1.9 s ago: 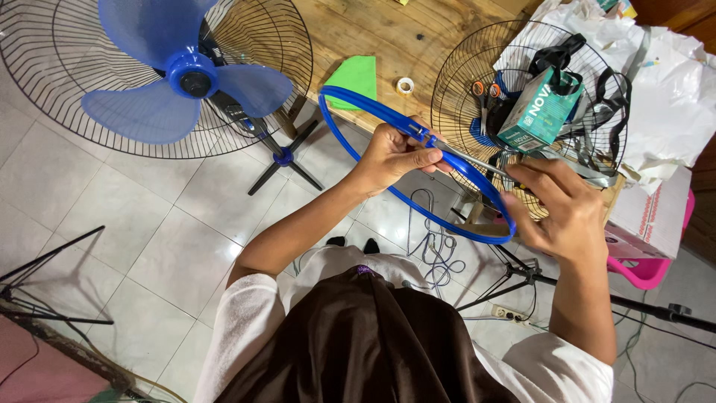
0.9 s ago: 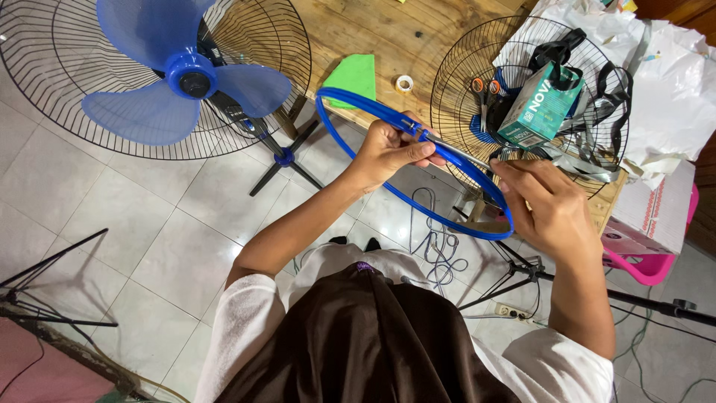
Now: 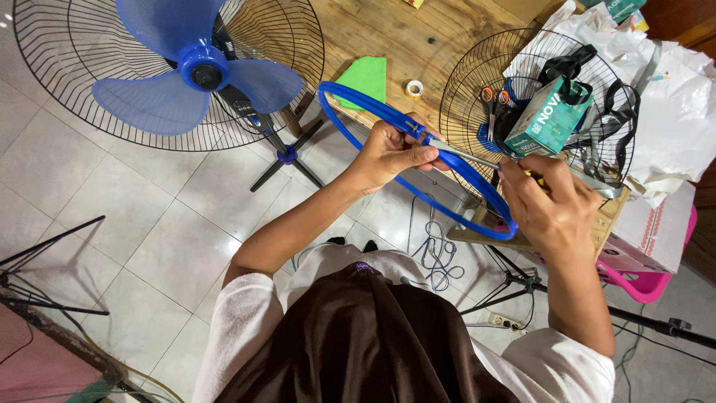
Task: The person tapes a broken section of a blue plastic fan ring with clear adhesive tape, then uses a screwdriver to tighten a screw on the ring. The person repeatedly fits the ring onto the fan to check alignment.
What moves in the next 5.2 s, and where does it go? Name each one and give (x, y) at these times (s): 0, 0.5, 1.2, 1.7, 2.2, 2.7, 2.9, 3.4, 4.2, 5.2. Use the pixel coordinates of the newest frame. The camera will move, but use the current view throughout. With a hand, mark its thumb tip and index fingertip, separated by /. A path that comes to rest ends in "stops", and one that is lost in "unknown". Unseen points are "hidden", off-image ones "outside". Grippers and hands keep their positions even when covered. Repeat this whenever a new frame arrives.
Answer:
blue plastic fan ring: (417, 160) (385, 176) (293, 165) (221, 143) (114, 94) (114, 101) (129, 81) (116, 80) (114, 65) (187, 67)
screwdriver with yellow and black handle: (506, 169) (497, 161) (395, 82) hidden hidden hidden hidden hidden hidden (281, 40)
left hand: (433, 152)/(435, 140) (430, 152)/(427, 143) (323, 132)/(319, 123) (184, 191)/(146, 187) outside outside outside outside outside (166, 151)/(165, 149)
right hand: (507, 169)/(508, 165) (494, 168)/(496, 160) (405, 75)/(405, 61) (318, 69)/(310, 51) (187, 2)/outside outside outside outside outside (271, 98)/(275, 98)

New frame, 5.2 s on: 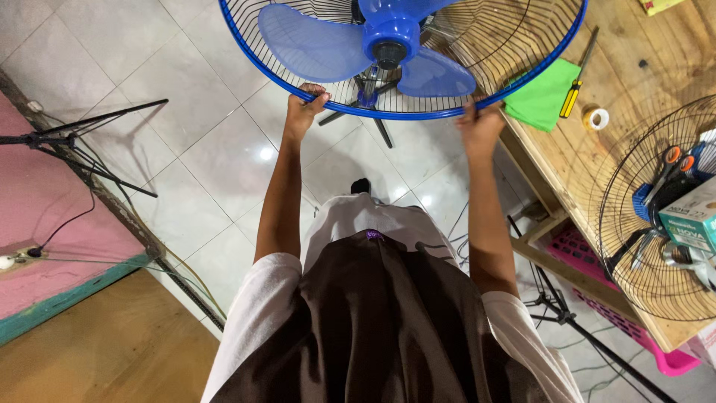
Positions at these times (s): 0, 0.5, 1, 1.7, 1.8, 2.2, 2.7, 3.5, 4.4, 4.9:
blue plastic fan ring: (403, 20) (409, 31) (411, 27) (395, 36) (395, 36) (408, 43) (427, 52) (378, 150) (376, 165) (375, 162)
screwdriver with yellow and black handle: (578, 76) (578, 76) (578, 76) (578, 76) (578, 76) (578, 76) (681, 90) (581, 194) (602, 285) (573, 297)
left hand: (327, 94)/(324, 91) (339, 106)/(336, 95) (347, 101)/(339, 92) (286, 89)/(239, 86) (289, 90)/(230, 93) unknown
right hand: (469, 99)/(472, 101) (452, 105)/(459, 94) (444, 109)/(456, 103) (563, 73)/(588, 59) (577, 52)/(608, 33) (583, 72)/(597, 64) (656, 95)/(654, 95) (555, 117)/(586, 86) (567, 132)/(606, 122) (535, 153)/(553, 142)

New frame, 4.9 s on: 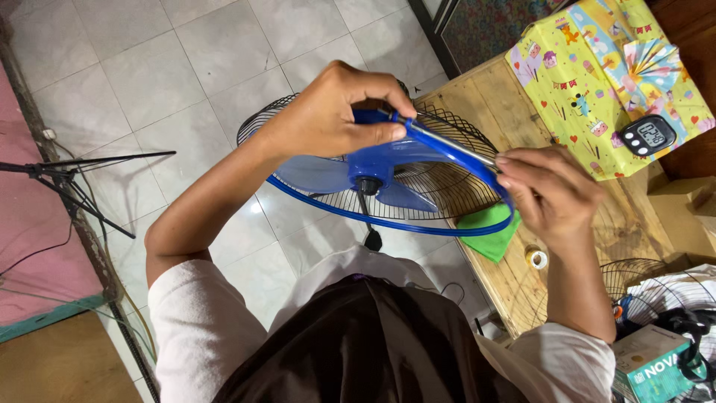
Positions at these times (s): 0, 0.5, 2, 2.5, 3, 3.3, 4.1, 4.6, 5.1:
blue plastic fan ring: (377, 174) (356, 192) (377, 188) (370, 191) (372, 191) (374, 183) (369, 190) (377, 198) (376, 189)
screwdriver with yellow and black handle: (493, 165) (486, 158) (474, 167) (466, 179) (458, 171) (456, 181) (463, 182) (458, 181) (447, 177)
left hand: (401, 136)/(406, 117) (394, 147)/(405, 133) (400, 145)/(408, 130) (398, 147)/(406, 130) (397, 151)/(406, 133) (397, 151)/(405, 131) (403, 164)/(410, 149) (401, 167)/(413, 151) (405, 167)/(416, 131)
right hand: (492, 174)/(503, 164) (492, 170)/(504, 154) (498, 186)/(506, 173) (485, 194)/(492, 178) (484, 181)/(494, 168) (478, 196)/(491, 178) (487, 186)/(490, 174) (489, 184)/(485, 167) (457, 192)/(471, 169)

